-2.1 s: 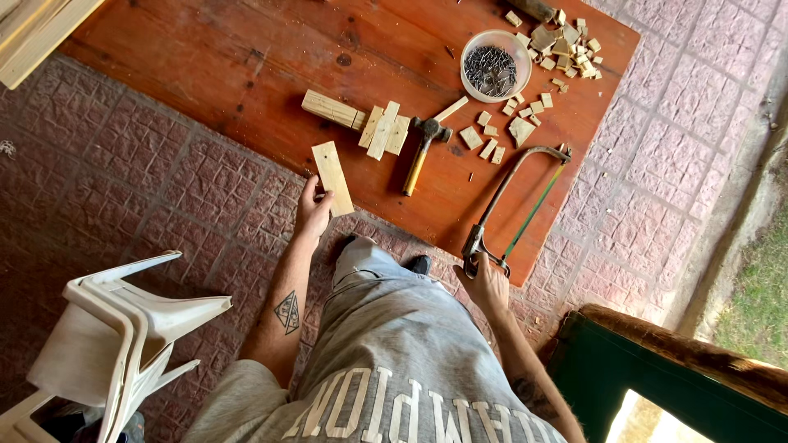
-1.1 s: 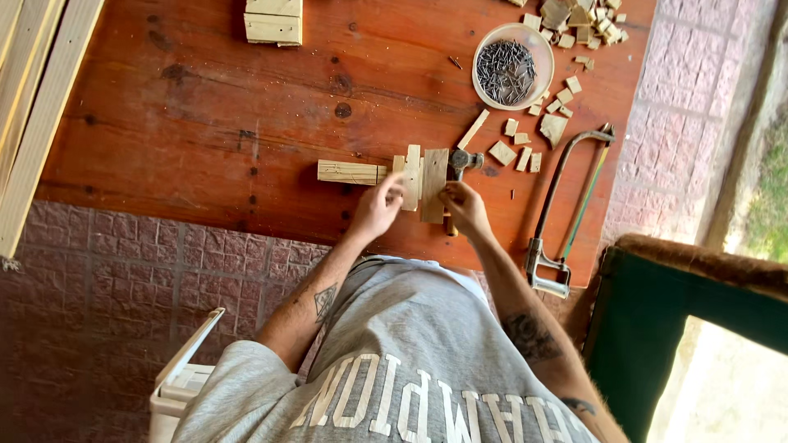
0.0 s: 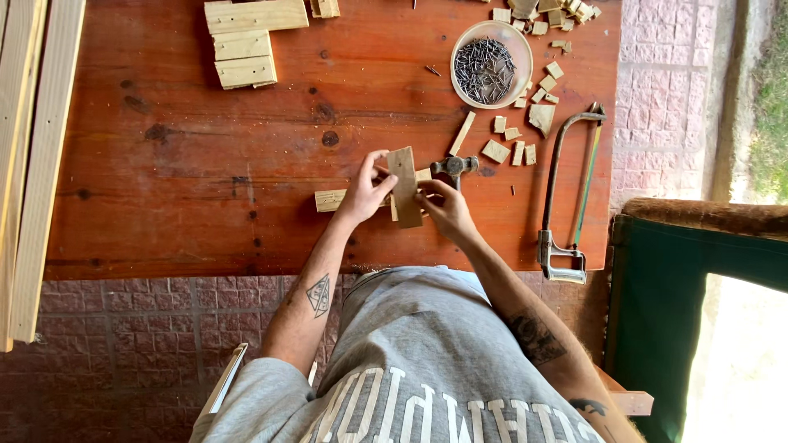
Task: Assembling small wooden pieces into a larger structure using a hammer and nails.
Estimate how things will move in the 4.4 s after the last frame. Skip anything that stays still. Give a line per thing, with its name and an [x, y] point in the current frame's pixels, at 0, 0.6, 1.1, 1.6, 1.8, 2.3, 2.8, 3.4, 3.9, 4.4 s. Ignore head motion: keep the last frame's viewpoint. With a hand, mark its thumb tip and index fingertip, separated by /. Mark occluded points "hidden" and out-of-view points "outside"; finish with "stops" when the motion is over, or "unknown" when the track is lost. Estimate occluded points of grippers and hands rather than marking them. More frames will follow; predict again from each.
flat wooden slat with hole: [405, 187] [378, 195] [376, 188] [377, 189] [377, 189] [377, 189] [377, 189] [377, 189] [377, 189] hidden
left hand: [395, 178]/[387, 154] [374, 188]/[363, 170] [363, 190]/[363, 178] [509, 228]/[508, 222] [598, 310]/[601, 287] [667, 266]/[685, 248] outside [743, 157]/[741, 159] [671, 165]/[675, 165] [594, 219]/[596, 216]
right hand: [415, 195]/[416, 183] [424, 200]/[421, 192] [421, 207]/[429, 193] [495, 202]/[455, 210] [548, 220]/[500, 212] [785, 373]/[732, 313] outside outside outside/[785, 220] [741, 210]/[730, 211]

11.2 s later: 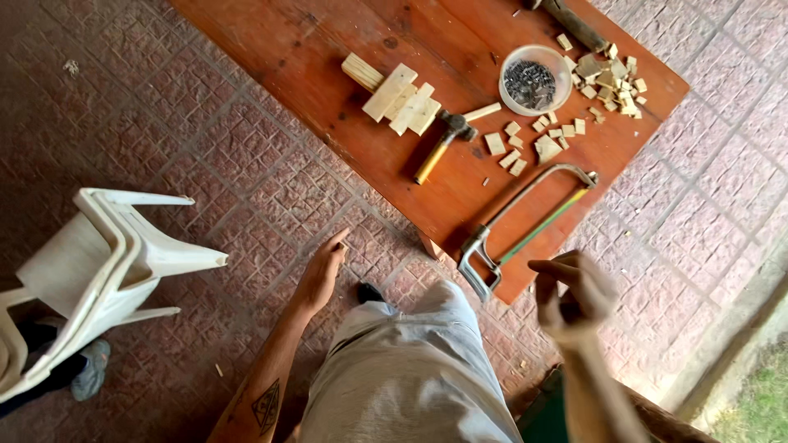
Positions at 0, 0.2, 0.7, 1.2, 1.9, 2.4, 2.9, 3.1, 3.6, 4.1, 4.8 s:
flat wooden slat with hole: [389, 92] [389, 92] [389, 92] [389, 92] [389, 92] [389, 92] [389, 92] [389, 92] [389, 92] [408, 51] outside
wooden assembly with crosspieces: [399, 100] [399, 100] [399, 100] [399, 100] [399, 100] [399, 100] [399, 100] [399, 100] [399, 100] [415, 70] [406, 33]
short rectangular wooden block: hidden [328, 228] [309, 130] [301, 44] [301, 44] [301, 44] [301, 44] [301, 44] [301, 44] [301, 44] hidden
left hand: [342, 248]/[352, 226] [324, 215]/[337, 195] [300, 130]/[287, 128] [315, 74]/[301, 54] [369, 82]/[387, 71] [381, 84]/[397, 73] [387, 84]/[398, 73] [380, 79]/[385, 75] [352, 89]/[364, 77] [376, 62]/[381, 46] [328, 31]/[322, 26]
right hand: [552, 270]/[534, 274] [497, 265]/[487, 263] [434, 171]/[432, 173] [416, 168]/[418, 172] [390, 164]/[408, 152] [411, 162]/[420, 148] [426, 163]/[431, 153] [432, 152]/[436, 145] [438, 155]/[452, 141] [423, 149]/[449, 138] [416, 148]/[446, 134]

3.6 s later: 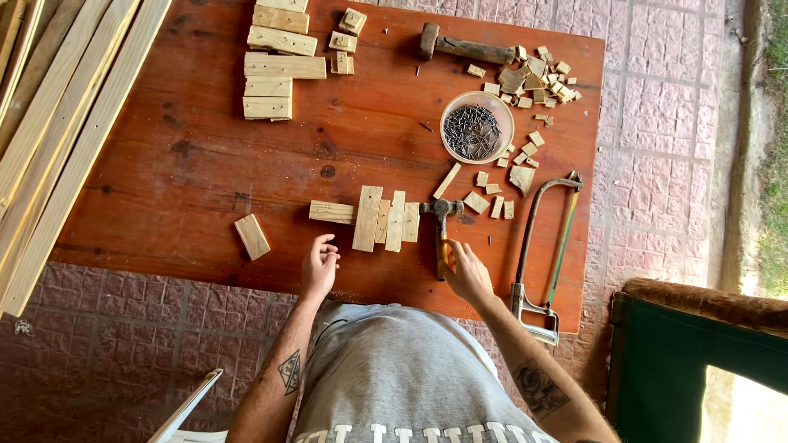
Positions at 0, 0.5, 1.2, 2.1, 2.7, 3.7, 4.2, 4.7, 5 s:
short rectangular wooden block: [252, 236] [252, 236] hidden [299, 215] [309, 179] [323, 199] [323, 199] [295, 197] [259, 200]
left hand: [330, 255]/[332, 236] [336, 219]/[327, 197] [273, 219]/[263, 215] [308, 225]/[290, 206] [304, 187]/[304, 175] [322, 197]/[320, 173] [324, 216]/[326, 189] [299, 228]/[302, 175] [280, 220]/[270, 190]
right hand: [443, 264]/[446, 241] [427, 267]/[443, 241] [420, 270]/[437, 239] [420, 270]/[437, 241] [421, 271]/[438, 241] [422, 270]/[438, 241] [422, 271]/[437, 241] [431, 274]/[444, 244] [433, 276]/[445, 246]

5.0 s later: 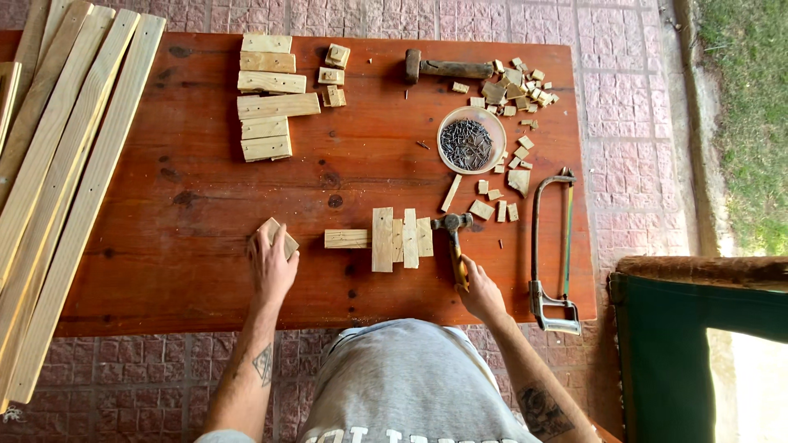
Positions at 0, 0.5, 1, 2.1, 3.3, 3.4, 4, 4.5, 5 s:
left hand: [297, 256]/[284, 228] [343, 286]/[318, 263] [342, 287]/[319, 263] [343, 285]/[319, 264] [382, 244]/[378, 238] [381, 241]/[377, 237] [381, 231]/[377, 226] [384, 241]/[383, 237] [380, 243]/[381, 239]
right hand: [456, 286]/[462, 256] [482, 207]/[481, 202] [462, 156]/[460, 145] [438, 180]/[432, 170] [385, 239]/[384, 235] [385, 237]/[385, 233] [383, 230]/[383, 228] [392, 251]/[391, 225] [388, 256]/[387, 223]

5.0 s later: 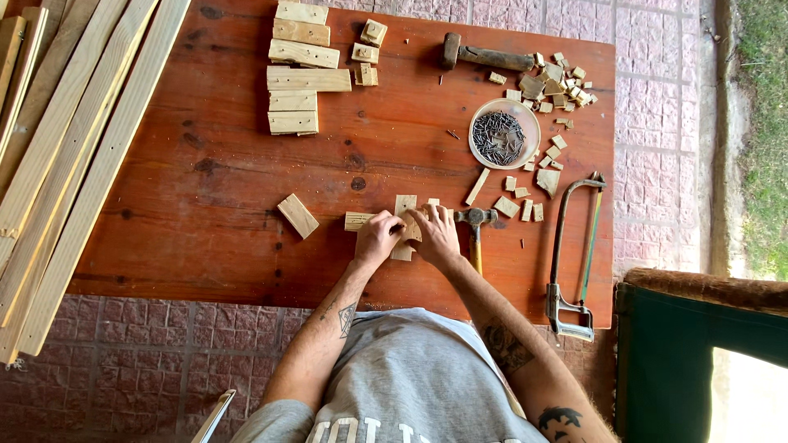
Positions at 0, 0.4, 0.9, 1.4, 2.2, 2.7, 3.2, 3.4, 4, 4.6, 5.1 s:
yellow-handled hammer: [475, 242] [475, 242] [475, 242] [475, 242] [475, 242] [475, 242] [480, 245] [488, 243] [489, 241] [491, 239] [502, 245]
right hand: [407, 244]/[409, 211] [408, 246]/[409, 213] [407, 245]/[410, 211] [408, 246]/[411, 213] [408, 244]/[411, 212] [418, 233]/[424, 208] [477, 270]/[489, 268] [488, 263]/[497, 251] [440, 244]/[451, 229] [486, 256]/[496, 244] [496, 251]/[511, 256]

